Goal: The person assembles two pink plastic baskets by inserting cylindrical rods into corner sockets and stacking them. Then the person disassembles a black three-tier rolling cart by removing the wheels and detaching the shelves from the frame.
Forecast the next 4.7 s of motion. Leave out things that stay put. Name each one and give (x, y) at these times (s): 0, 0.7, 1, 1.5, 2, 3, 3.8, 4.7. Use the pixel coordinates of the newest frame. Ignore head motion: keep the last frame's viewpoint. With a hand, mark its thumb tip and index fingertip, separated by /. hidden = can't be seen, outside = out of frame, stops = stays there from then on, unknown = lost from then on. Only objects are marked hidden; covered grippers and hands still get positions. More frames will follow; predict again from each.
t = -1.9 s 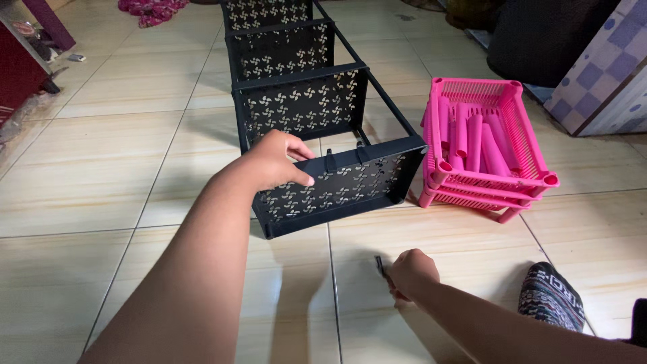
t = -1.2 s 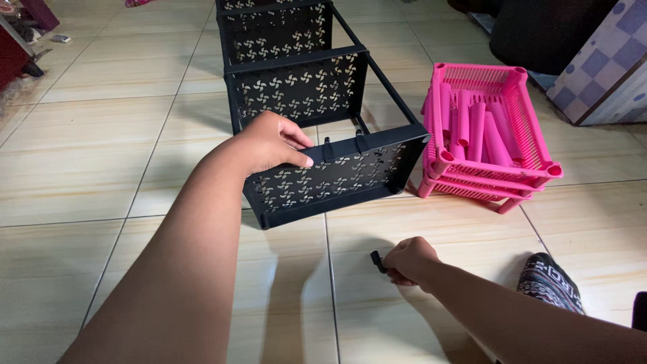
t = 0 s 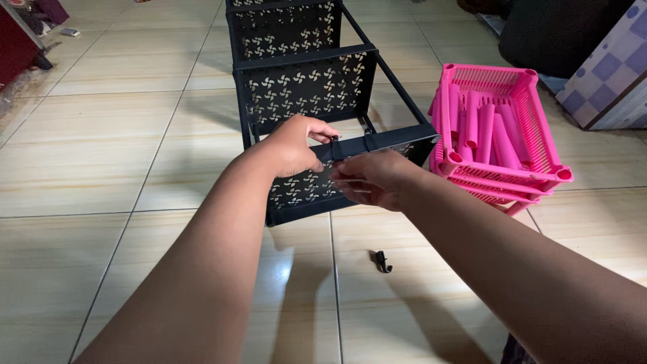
small black plastic hook: (336, 149) (337, 149) (339, 149) (337, 148) (332, 149) (332, 151) (333, 149) (329, 164)
left hand: (320, 173)/(340, 136) (322, 172)/(339, 138) (323, 173)/(341, 138) (323, 172)/(338, 140) (314, 174)/(333, 140) (317, 174)/(333, 141) (315, 174)/(332, 140) (316, 167)/(326, 157)
right hand: (343, 163)/(336, 167) (345, 158)/(341, 166) (345, 157)/(342, 165) (339, 157)/(338, 167) (336, 158)/(333, 166) (335, 158)/(332, 167) (335, 157)/(333, 166) (330, 169)/(331, 173)

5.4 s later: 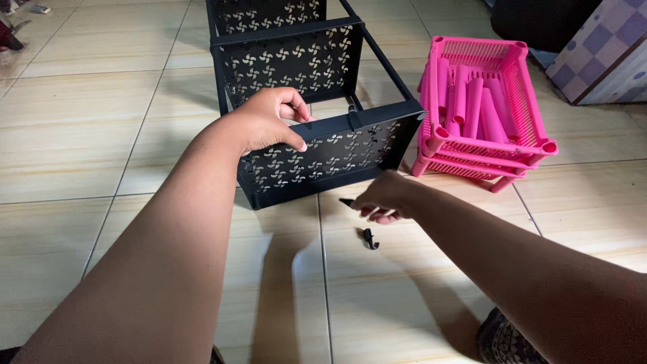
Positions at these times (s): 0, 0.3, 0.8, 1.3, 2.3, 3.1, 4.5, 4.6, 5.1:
black three-tier cart: (290, 67) (291, 68) (289, 70) (291, 68) (290, 62) (289, 53) (291, 69) stops
small black plastic hook: (348, 203) (356, 215) (356, 224) (351, 227) stops
left hand: (301, 150)/(307, 122) (303, 150)/(307, 121) (302, 151)/(307, 124) (303, 152)/(307, 123) (304, 160)/(316, 120) (326, 140)/(350, 102) (343, 146)/(355, 112) (343, 146)/(355, 111) (340, 147)/(348, 112)
right hand: (351, 206)/(359, 210) (361, 219)/(369, 223) (358, 213)/(372, 218) (355, 113)/(346, 144) (357, 128)/(350, 140) (356, 124)/(345, 138) (381, 114)/(356, 140) (383, 111)/(359, 139) (352, 103)/(349, 139)

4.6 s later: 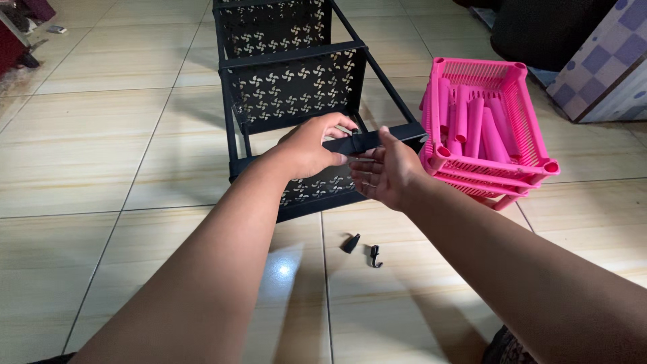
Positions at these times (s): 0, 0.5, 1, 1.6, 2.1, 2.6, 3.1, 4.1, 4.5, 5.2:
small black plastic hook: (358, 142) (355, 143) (354, 144) (349, 148) (362, 144) (363, 148) (371, 162) (386, 269) stops
left hand: (344, 162)/(356, 129) (341, 164)/(349, 130) (335, 165)/(349, 136) (329, 167)/(339, 147) (344, 160)/(350, 142) (346, 165)/(361, 136) (351, 167)/(362, 139) (349, 168)/(363, 139) (351, 168)/(363, 139) (338, 175)/(356, 149)
right hand: (383, 129)/(360, 155) (352, 121)/(349, 155) (347, 125)/(346, 144) (346, 130)/(341, 155) (356, 124)/(352, 153) (358, 130)/(356, 146) (364, 142)/(359, 154) (386, 232)/(380, 225) (387, 170)/(381, 172) (425, 140)/(422, 149)

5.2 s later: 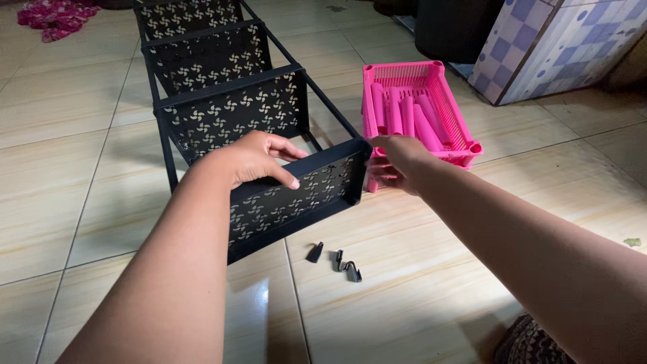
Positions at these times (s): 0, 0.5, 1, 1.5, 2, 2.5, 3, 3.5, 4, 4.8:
left hand: (294, 189)/(307, 161) (336, 154)/(334, 154) (346, 157)/(347, 149) (347, 157)/(347, 149) (347, 156)/(347, 149) (345, 158)/(346, 150) (346, 158)/(346, 150) (345, 155)/(346, 149) (346, 135)/(335, 141) (349, 133)/(340, 143)
right hand: (371, 141)/(371, 151) (375, 154)/(369, 168) (359, 161)/(367, 157) (360, 161)/(373, 158) (371, 158)/(375, 157) (358, 166)/(369, 163) (361, 162)/(369, 162) (373, 147)/(372, 153) (358, 138)/(347, 158) (349, 136)/(343, 147)

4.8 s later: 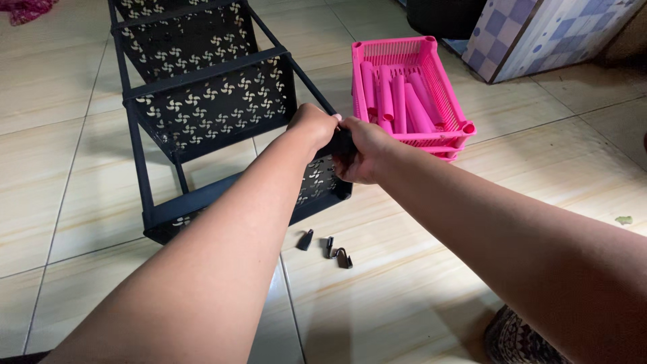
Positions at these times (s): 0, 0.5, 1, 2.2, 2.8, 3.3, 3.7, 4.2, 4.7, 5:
black three-tier cart: (212, 104) (214, 104) (214, 104) (216, 102) (216, 104) (217, 102) (217, 103) (216, 104) (173, 68) (142, 62)
left hand: (341, 117)/(332, 127) (341, 115)/(330, 123) (340, 113)/(332, 123) (342, 113)/(333, 121) (343, 115)/(336, 122) (346, 113)/(346, 116) (346, 109)/(343, 115) (333, 121)/(324, 132) outside/(255, 31) (186, 63)/(195, 66)
right hand: (341, 119)/(335, 132) (343, 118)/(339, 128) (341, 115)/(339, 130) (346, 121)/(351, 130) (345, 120)/(348, 130) (349, 114)/(350, 133) (354, 111)/(351, 135) (364, 137)/(361, 145) (296, 34)/(306, 37) (202, 82)/(218, 69)

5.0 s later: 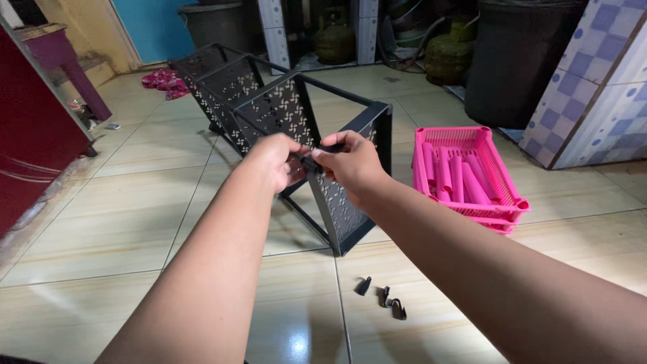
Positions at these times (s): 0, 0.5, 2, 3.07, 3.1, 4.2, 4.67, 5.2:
black three-tier cart: (278, 136) (270, 135) (280, 141) (275, 147) (276, 147) (311, 155) (309, 162) (307, 164)
left hand: (300, 139)/(304, 141) (263, 153)/(264, 151) (354, 133)/(352, 142) (351, 138)/(347, 137) (350, 137)/(347, 137) (273, 173)/(275, 175) (287, 185)/(278, 188) (351, 222)/(356, 203)
right hand: (314, 151)/(324, 144) (384, 116)/(384, 127) (355, 136)/(352, 140) (362, 194)/(357, 197) (363, 193)/(358, 197) (345, 178)/(343, 172) (343, 200)/(341, 196) (406, 211)/(398, 213)

